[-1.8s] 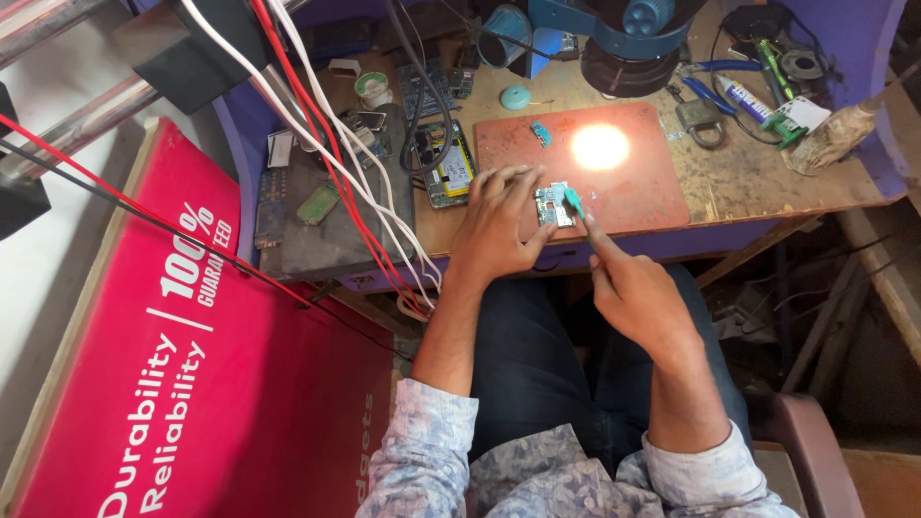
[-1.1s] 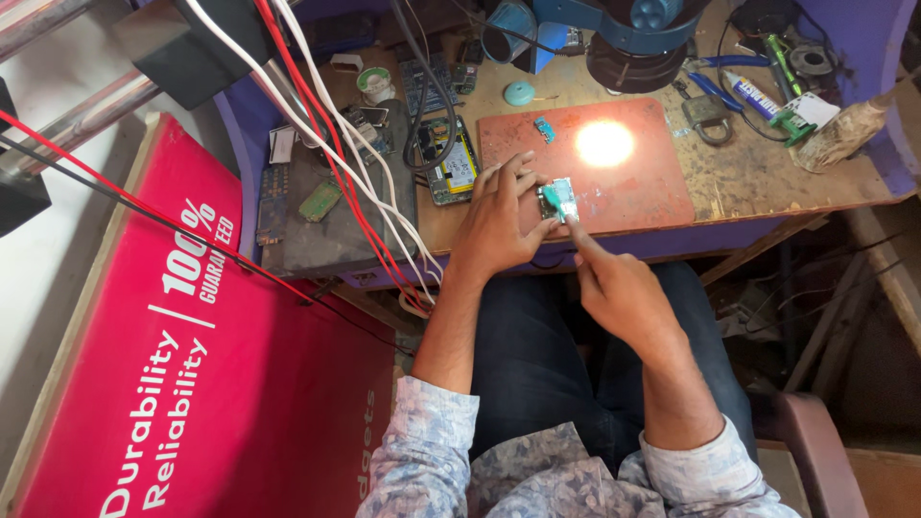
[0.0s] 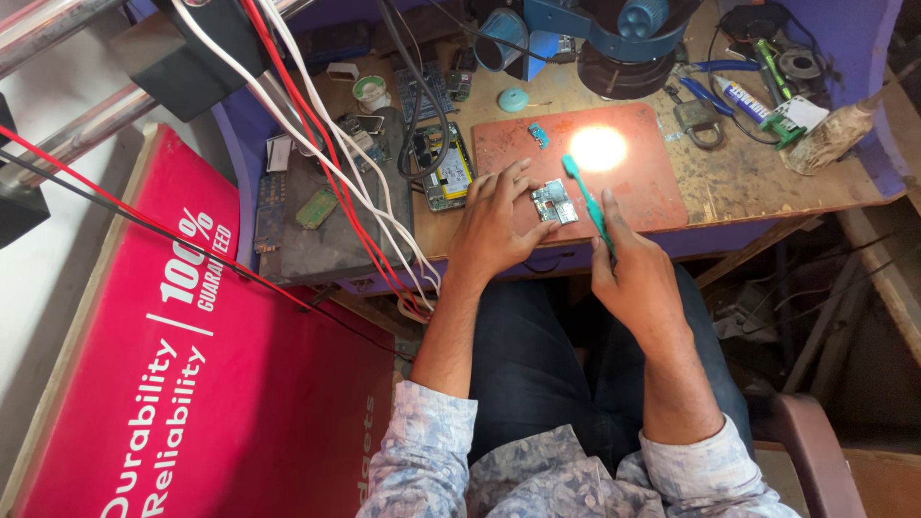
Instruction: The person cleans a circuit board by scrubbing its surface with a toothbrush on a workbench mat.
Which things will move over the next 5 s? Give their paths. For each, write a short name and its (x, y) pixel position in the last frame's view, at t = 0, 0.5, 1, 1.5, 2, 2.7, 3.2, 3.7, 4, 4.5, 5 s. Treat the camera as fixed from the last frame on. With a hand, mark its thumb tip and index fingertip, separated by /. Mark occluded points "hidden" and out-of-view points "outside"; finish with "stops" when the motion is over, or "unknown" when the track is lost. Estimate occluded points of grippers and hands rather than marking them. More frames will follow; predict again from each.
teal toothbrush: (593, 206) (595, 210) (588, 217) (577, 213) (644, 177) (631, 201) (577, 246) (585, 233) (581, 235) (570, 225) (676, 167)
right hand: (599, 242)/(609, 189) (601, 249)/(602, 201) (593, 252)/(585, 210) (580, 252)/(577, 207) (632, 231)/(647, 185) (622, 242)/(630, 196) (590, 299)/(581, 249) (589, 275)/(587, 231) (590, 283)/(583, 238) (579, 270)/(571, 228) (656, 230)/(678, 181)

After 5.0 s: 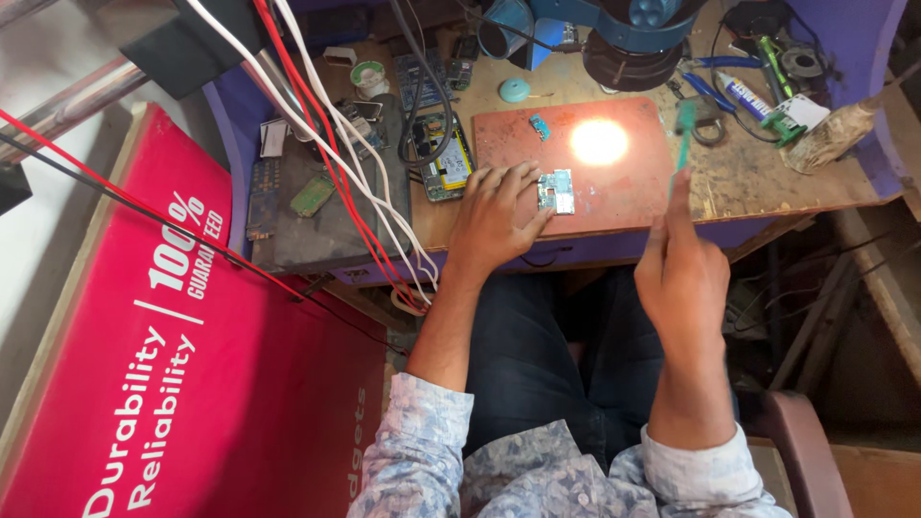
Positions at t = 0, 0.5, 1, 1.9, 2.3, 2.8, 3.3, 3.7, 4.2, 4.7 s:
teal toothbrush: (682, 164) (652, 199) (706, 153) (567, 221) (566, 224) (614, 213) (671, 216) (607, 228) (578, 229) (579, 242)
small phone circuit board: (555, 191) (555, 194) (556, 195) (559, 197) (557, 196) (561, 200) (566, 207) stops
left hand: (550, 213)/(535, 172) (550, 212)/(534, 170) (550, 213)/(535, 172) (541, 213)/(539, 171) (535, 210)/(537, 172) (558, 222)/(543, 173) (559, 227)/(550, 177) (561, 230)/(551, 197) stops
right hand: (660, 228)/(683, 178) (642, 233)/(653, 190) (677, 213)/(711, 167) (575, 261)/(565, 216) (565, 256)/(557, 211) (625, 246)/(622, 213) (695, 214)/(707, 199) (587, 278)/(596, 285) (544, 270)/(566, 290) (550, 304)/(592, 308)

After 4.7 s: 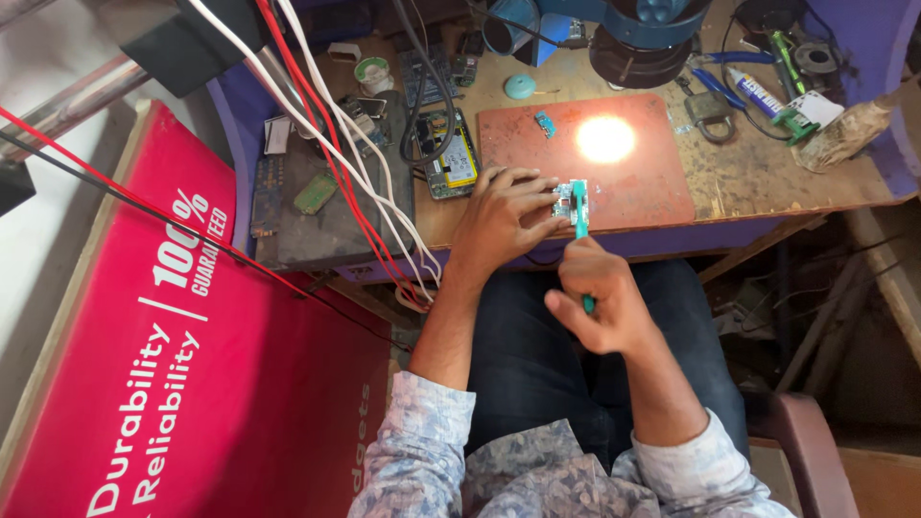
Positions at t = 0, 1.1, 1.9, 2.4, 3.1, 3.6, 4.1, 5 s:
teal toothbrush: (583, 237) (579, 246) (580, 233) (582, 230) (608, 223) (603, 227) (586, 236) (579, 220)
left hand: (560, 221)/(553, 198) (558, 219)/(556, 200) (562, 221)/(555, 195) (565, 222)/(555, 196) (564, 223)/(550, 191) (568, 222)/(548, 164) (568, 224)/(537, 151) (565, 220)/(549, 170)
right hand: (553, 300)/(595, 303) (561, 306)/(597, 316) (541, 277)/(571, 298) (539, 283)/(572, 298) (659, 257)/(660, 283) (625, 296)/(655, 293) (581, 303)/(624, 303) (552, 278)/(589, 290)

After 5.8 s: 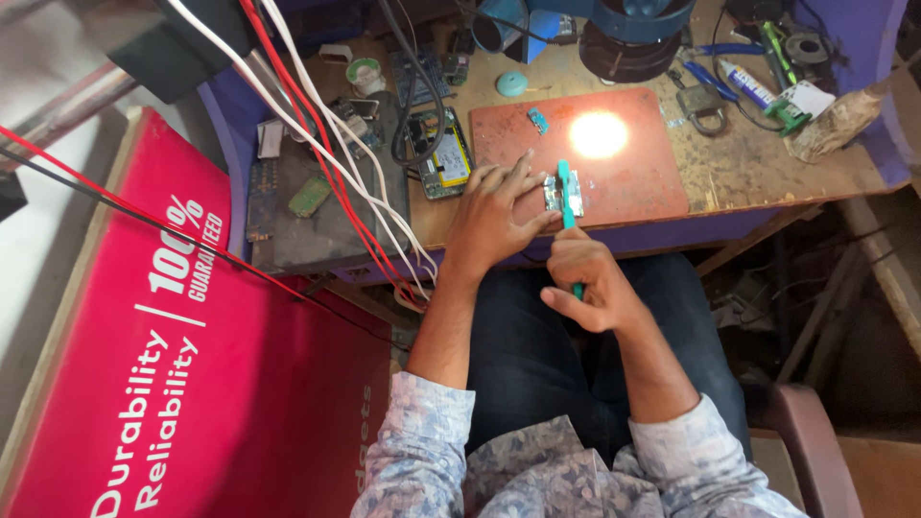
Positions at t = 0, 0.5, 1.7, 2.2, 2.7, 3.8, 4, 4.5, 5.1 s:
teal toothbrush: (568, 219) (575, 235) (583, 232) (576, 217) (577, 237) (552, 228) (558, 226) (590, 221) (594, 221)
left hand: (557, 217)/(539, 166) (549, 217)/(537, 171) (546, 209)/(530, 157) (547, 208)/(526, 152) (541, 205)/(528, 156) (532, 199)/(529, 154) (541, 210)/(532, 154) (553, 215)/(534, 157) (557, 231)/(567, 181)
right hand: (545, 298)/(584, 290) (591, 247)/(552, 229) (601, 233)/(567, 229) (579, 220)/(560, 211) (579, 248)/(552, 242) (546, 253)/(529, 247) (560, 254)/(539, 244) (623, 222)/(601, 208) (610, 303)/(594, 267)

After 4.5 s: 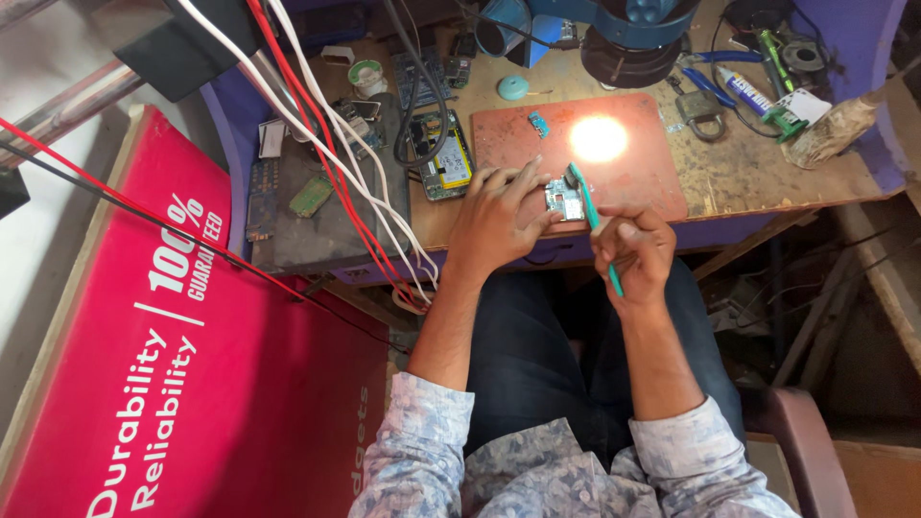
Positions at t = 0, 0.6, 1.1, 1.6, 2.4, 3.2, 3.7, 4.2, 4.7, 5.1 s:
teal toothbrush: (594, 224) (599, 224) (619, 215) (631, 214) (630, 196) (558, 216) (567, 232) (625, 222) (604, 216) (603, 220)
small phone circuit board: (564, 200) (566, 199) (565, 204) (548, 201) (532, 195) (513, 184) (518, 181) (540, 191) (530, 201) (557, 203)
left hand: (558, 218)/(539, 161) (562, 234)/(571, 185) (568, 242)/(559, 199) (534, 179)/(539, 172) (538, 189)/(539, 171) (510, 178)/(516, 153) (513, 180)/(517, 152) (547, 213)/(530, 152) (541, 225)/(510, 153) (563, 229)/(536, 160)
right hand: (628, 226)/(605, 212) (615, 307)/(599, 270) (625, 250)/(618, 238) (649, 251)/(654, 232) (637, 228)/(640, 182) (607, 280)/(563, 226) (625, 308)/(574, 247) (665, 290)/(630, 232) (640, 282)/(608, 219) (642, 288)/(606, 223)

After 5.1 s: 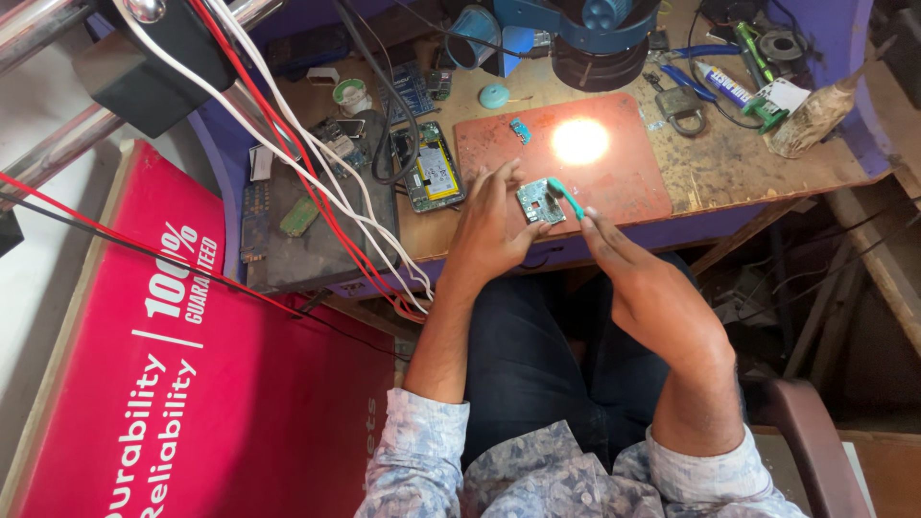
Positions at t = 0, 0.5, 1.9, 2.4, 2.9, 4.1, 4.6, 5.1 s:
teal toothbrush: (583, 217) (570, 222) (569, 220) (560, 231) (556, 222) (570, 236) (560, 230) (563, 232)
right hand: (627, 282)/(586, 220) (609, 299)/(569, 235) (587, 283)/(578, 222) (570, 282)/(556, 234) (564, 267)/(556, 226) (600, 289)/(579, 237) (579, 279)/(565, 238) (591, 285)/(571, 238)

